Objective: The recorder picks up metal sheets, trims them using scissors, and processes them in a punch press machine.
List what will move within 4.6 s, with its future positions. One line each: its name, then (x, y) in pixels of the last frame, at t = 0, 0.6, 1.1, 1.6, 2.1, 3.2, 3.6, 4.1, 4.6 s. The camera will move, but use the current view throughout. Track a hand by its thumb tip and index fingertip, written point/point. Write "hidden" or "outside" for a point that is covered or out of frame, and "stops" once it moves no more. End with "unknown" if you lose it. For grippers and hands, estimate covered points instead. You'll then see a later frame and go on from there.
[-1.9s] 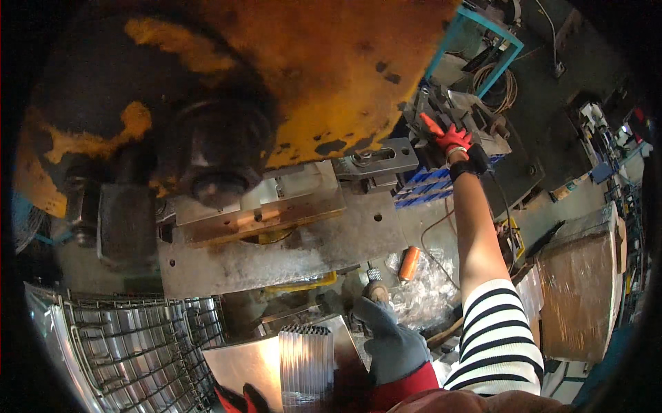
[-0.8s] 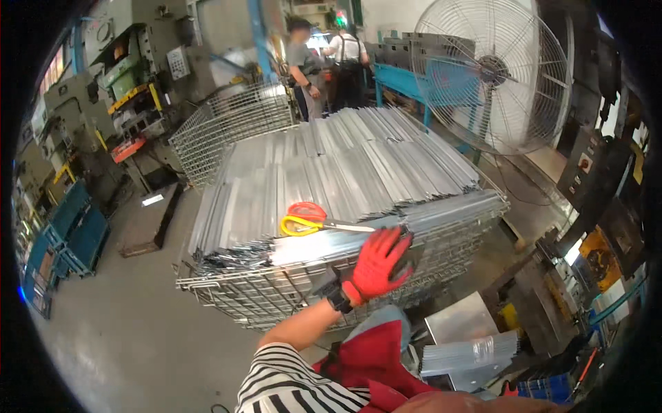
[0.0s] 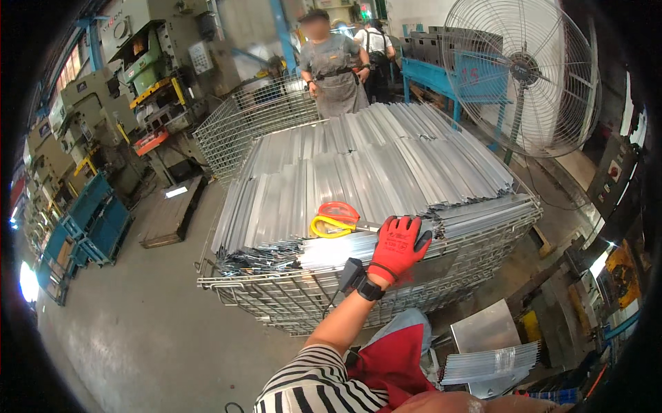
scissors with red and yellow handles: (348, 224) (348, 224) (348, 224) (348, 224) (348, 224) (348, 224) (348, 224) (350, 225) (347, 199)
left hand: (427, 241)/(418, 221) (427, 242)/(420, 221) (427, 241)/(419, 220) (429, 240)/(421, 219) (430, 240)/(421, 220) (429, 239)/(420, 223) (420, 239)/(414, 219) (369, 235)/(375, 216) (358, 204)/(349, 182)
right hand: (519, 388)/(522, 389) (528, 392)/(537, 387) (530, 391)/(536, 388) (531, 385)/(537, 382) (530, 379)/(536, 377) (529, 370)/(536, 368) (533, 386)/(531, 383) (529, 382)/(523, 384) (538, 388)/(541, 384)

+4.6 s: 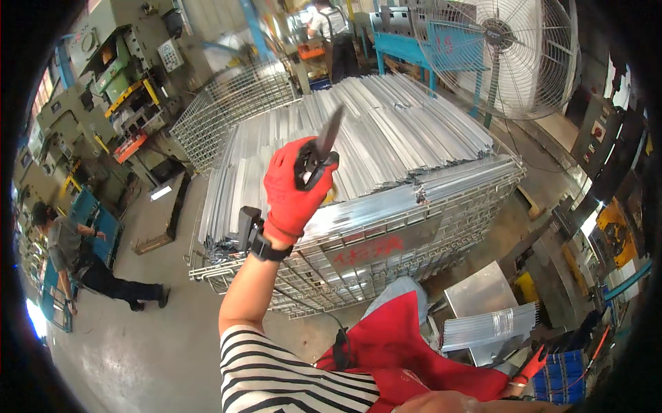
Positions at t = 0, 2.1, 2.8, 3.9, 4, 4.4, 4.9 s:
scissors with red and yellow handles: (319, 163) (500, 386) (485, 369) (457, 369) (459, 366) (459, 360) (461, 361)
bundle of metal strips: (490, 326) (471, 322) (467, 312) stops
clear plastic wrap: (503, 322) (479, 336) (470, 323) (460, 311) stops
left hand: (332, 168)/(320, 147) (467, 300)/(489, 304) (472, 356)/(478, 357) (444, 341)/(449, 343) stops
right hand: (541, 346)/(543, 342) (489, 387)/(493, 380) (476, 376)/(486, 366) (455, 382)/(455, 371) (457, 379)/(456, 367) (457, 370)/(454, 362) (463, 368)/(455, 363)

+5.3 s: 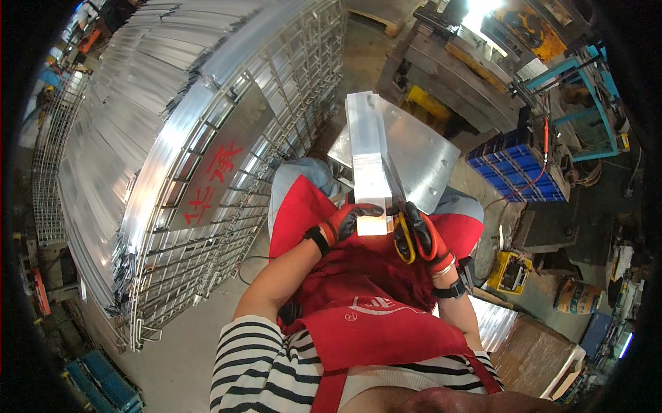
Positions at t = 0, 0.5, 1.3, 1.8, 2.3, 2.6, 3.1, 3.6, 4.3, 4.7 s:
scissors with red and yellow handles: (403, 217) (399, 212) (368, 15) outside outside outside outside outside stops
bundle of metal strips: (368, 163) (367, 163) (373, 162) (377, 166) (381, 166) (380, 165) (376, 162) (382, 166) (384, 186) (392, 188)
clear plastic wrap: (369, 169) (368, 169) (375, 174) (380, 177) (383, 178) (382, 176) (378, 172) (384, 175) (384, 193) (455, 213)
left hand: (370, 212)/(379, 210) (368, 212)/(378, 210) (379, 212)/(385, 208) (384, 217)/(374, 198) (386, 213)/(376, 200) (382, 211)/(383, 201) (383, 215)/(391, 206) (383, 213)/(390, 207) (372, 228)/(379, 226) (365, 213)/(377, 211)
right hand: (416, 217)/(400, 218) (402, 219)/(396, 206) (354, 18)/(377, 14) outside outside outside outside outside (415, 219)/(415, 198) (391, 231)/(388, 216)

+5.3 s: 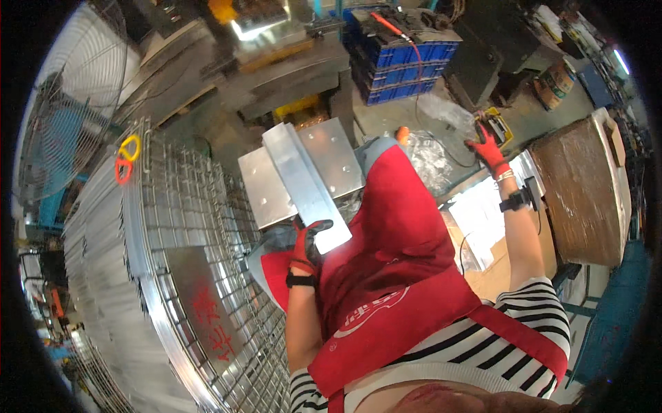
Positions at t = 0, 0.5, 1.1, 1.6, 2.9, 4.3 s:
bundle of metal strips: (306, 188) (318, 173) (311, 177) (327, 163) (290, 180) (319, 185)
flat metal strip: hidden hidden hidden hidden (336, 158) (283, 82)
left hand: (327, 227)/(316, 213) (338, 210)/(303, 190) (318, 230)/(309, 213) (338, 216)/(324, 196) (316, 204)/(301, 192) (280, 111)/(299, 108)
right hand: (473, 142)/(483, 126) (430, 150)/(431, 137) (344, 164)/(349, 177) (356, 162)/(359, 157) (343, 165)/(341, 154) (287, 81)/(290, 85)

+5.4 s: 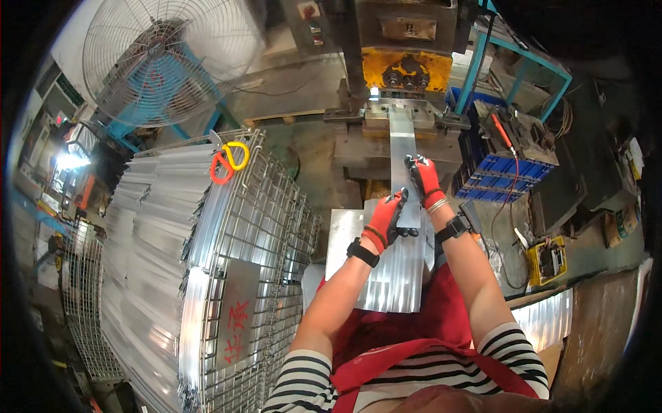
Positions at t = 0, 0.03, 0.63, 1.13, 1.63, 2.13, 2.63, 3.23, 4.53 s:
bundle of metal strips: (393, 271) (393, 271) (393, 271) (393, 271) (393, 271) (393, 271) (393, 271) (393, 271) (392, 254)
flat metal strip: (404, 165) (405, 166) (406, 164) (395, 234) (415, 178) (404, 166) (404, 166) (401, 168) (347, 236)
left hand: (401, 194)/(407, 196) (401, 193)/(408, 196) (402, 195)/(409, 197) (377, 252)/(375, 237) (390, 216)/(404, 211) (399, 193)/(406, 199) (399, 196)/(405, 198) (397, 197)/(404, 201) (388, 278)/(367, 260)
right hand: (411, 160)/(409, 165) (412, 159)/(410, 164) (410, 157)/(412, 164) (421, 234)/(414, 211) (417, 164)/(424, 175) (409, 151)/(408, 155) (410, 151)/(409, 155) (411, 151)/(410, 159) (440, 251)/(436, 242)

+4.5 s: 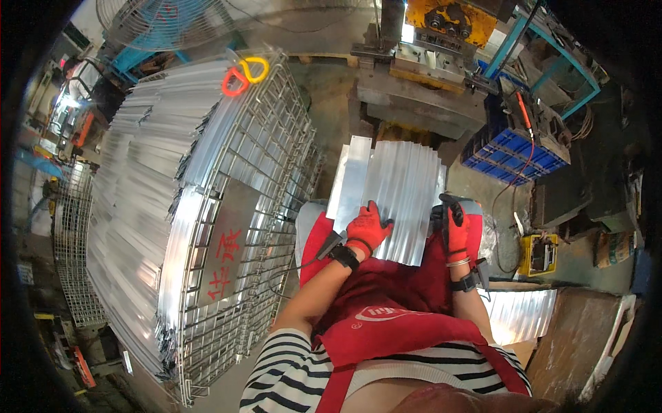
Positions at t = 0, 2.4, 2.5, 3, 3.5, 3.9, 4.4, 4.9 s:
bundle of metal strips: (399, 202) (407, 215) stops
flat metal strip: hidden (432, 119) (432, 115) (429, 117) (428, 114) (431, 114) (411, 179) (442, 139)
left hand: (391, 226)/(372, 205) (412, 159)/(425, 160) (414, 146)/(424, 145) (421, 137)/(424, 145) (422, 138)/(424, 144) (424, 139)/(426, 146) (388, 198)/(385, 186) (400, 164)/(413, 165)
right hand: (451, 207)/(447, 197) (443, 118)/(439, 118) (442, 108)/(439, 116) (438, 111)/(438, 121) (437, 110)/(436, 120) (441, 109)/(438, 116) (441, 176)/(440, 144) (449, 133)/(451, 138)

